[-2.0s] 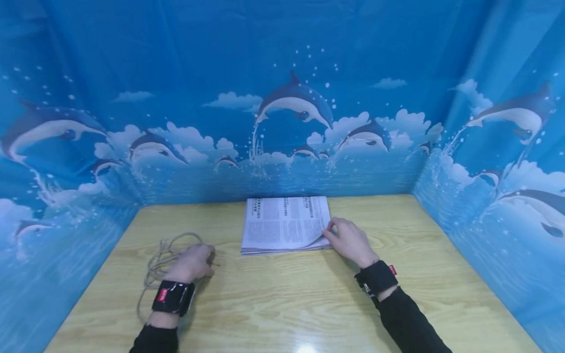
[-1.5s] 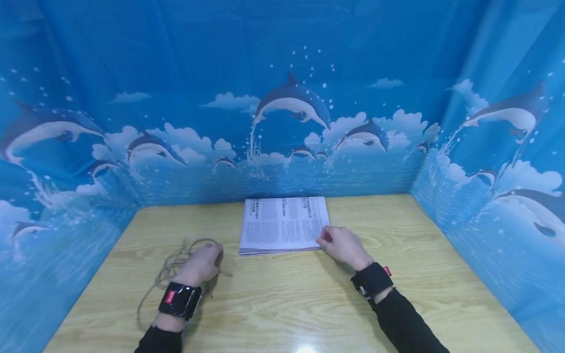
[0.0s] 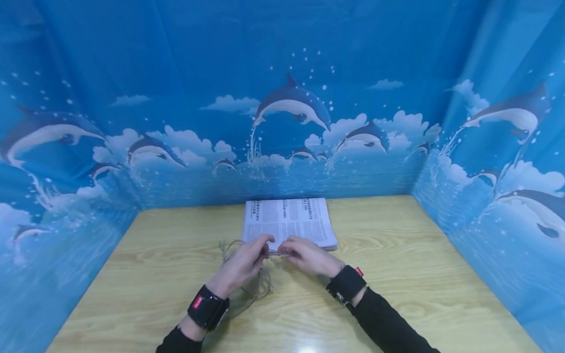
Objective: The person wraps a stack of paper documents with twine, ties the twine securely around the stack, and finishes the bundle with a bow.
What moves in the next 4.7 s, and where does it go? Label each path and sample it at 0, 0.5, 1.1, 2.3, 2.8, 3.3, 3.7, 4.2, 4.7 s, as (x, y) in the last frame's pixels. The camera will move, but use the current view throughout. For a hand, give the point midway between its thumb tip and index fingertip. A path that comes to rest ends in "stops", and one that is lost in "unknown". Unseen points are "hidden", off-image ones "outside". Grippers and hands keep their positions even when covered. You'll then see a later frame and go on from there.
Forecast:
long beige twine: (260, 269) (256, 248) (283, 234) (292, 250) (290, 250) (292, 228) (289, 224) (285, 252) (283, 258)
left hand: (269, 250) (254, 244) (237, 240) (230, 237) (239, 239) (222, 239) (181, 228) (140, 248) (146, 234)
right hand: (279, 256) (303, 244) (356, 201) (340, 218) (315, 249) (363, 212) (401, 208) (400, 216) (369, 221)

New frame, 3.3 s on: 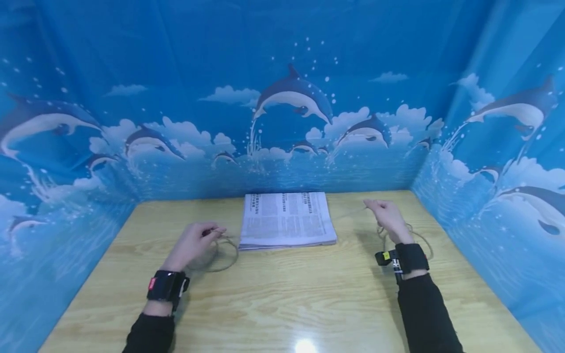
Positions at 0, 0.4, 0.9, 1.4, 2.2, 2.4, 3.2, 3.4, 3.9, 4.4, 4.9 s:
long beige twine: (291, 223) (289, 218) (284, 247) (282, 253) (284, 249) (284, 259) (286, 250) (286, 249) (288, 260) (288, 253) (281, 251)
left hand: (221, 233) (180, 222) (138, 241) (145, 227) (225, 266) (224, 265) (231, 254) (236, 248) (236, 259) (247, 255) (308, 262)
right hand: (364, 207) (402, 204) (401, 212) (369, 217) (338, 266) (347, 258) (328, 231) (325, 225) (352, 216) (344, 219) (345, 230)

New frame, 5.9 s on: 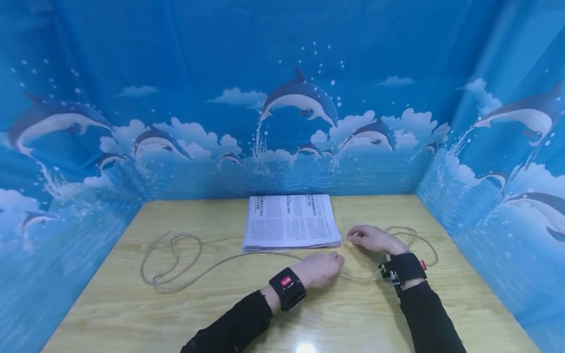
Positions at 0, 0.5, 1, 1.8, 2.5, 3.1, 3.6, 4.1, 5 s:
long beige twine: (290, 255) (285, 251) (299, 259) (291, 259) (295, 258) (297, 251) (294, 251) (298, 259) (298, 268)
left hand: (338, 267) (337, 237) (298, 263) (319, 269) (379, 273) (362, 267) (337, 282) (302, 277) (258, 269)
right hand: (347, 238) (351, 249) (371, 253) (362, 217) (367, 219) (384, 221) (374, 244) (379, 253) (404, 254)

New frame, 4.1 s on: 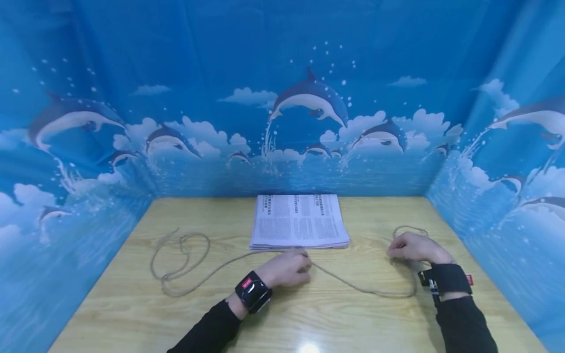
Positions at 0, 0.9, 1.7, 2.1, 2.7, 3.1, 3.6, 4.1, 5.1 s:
left hand: (310, 277) (266, 268) (247, 248) (250, 257) (243, 262) (249, 253) (254, 222) (254, 229) (259, 225)
right hand: (388, 255) (413, 257) (379, 239) (339, 270) (363, 260) (351, 246) (336, 228) (336, 230) (337, 234)

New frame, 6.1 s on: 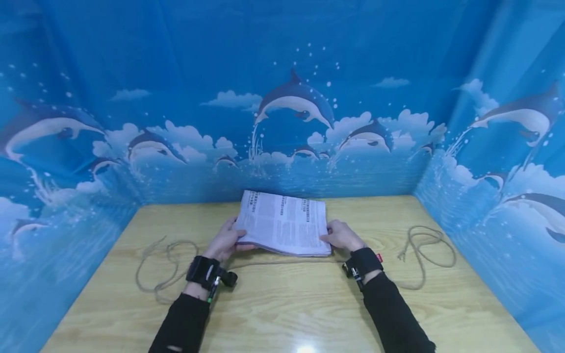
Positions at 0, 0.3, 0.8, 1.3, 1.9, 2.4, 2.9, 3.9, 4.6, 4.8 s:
stack of printed paper documents: (282, 224) (282, 213) (285, 224) (278, 238) (277, 230) (278, 243) (292, 251) (292, 264) (290, 255) (291, 256)
left hand: (242, 225) (240, 220) (237, 221) (232, 223) (249, 227) (250, 227) (258, 232) (259, 245) (257, 240) (255, 241)
right hand: (321, 237) (320, 230) (323, 215) (313, 235) (310, 234) (303, 235) (314, 250) (320, 262) (317, 255) (323, 249)

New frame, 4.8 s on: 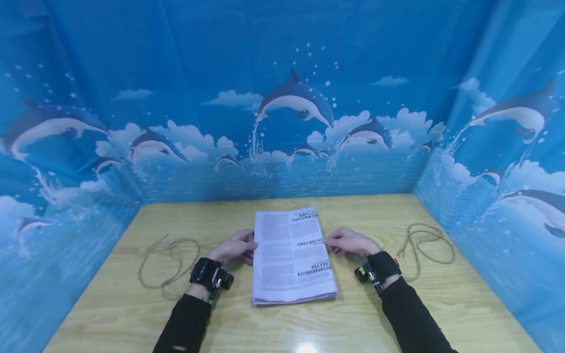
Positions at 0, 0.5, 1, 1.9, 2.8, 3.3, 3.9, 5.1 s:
long beige twine: (174, 263) (251, 253) (248, 252) (251, 250) (245, 245) (245, 240) (250, 234) (262, 224)
left hand: (256, 239) (247, 256) (248, 250) (249, 251) (222, 226) (231, 218) (249, 208) (280, 188)
right hand: (323, 247) (326, 251) (323, 246) (328, 244) (329, 212) (317, 200) (290, 215) (289, 210)

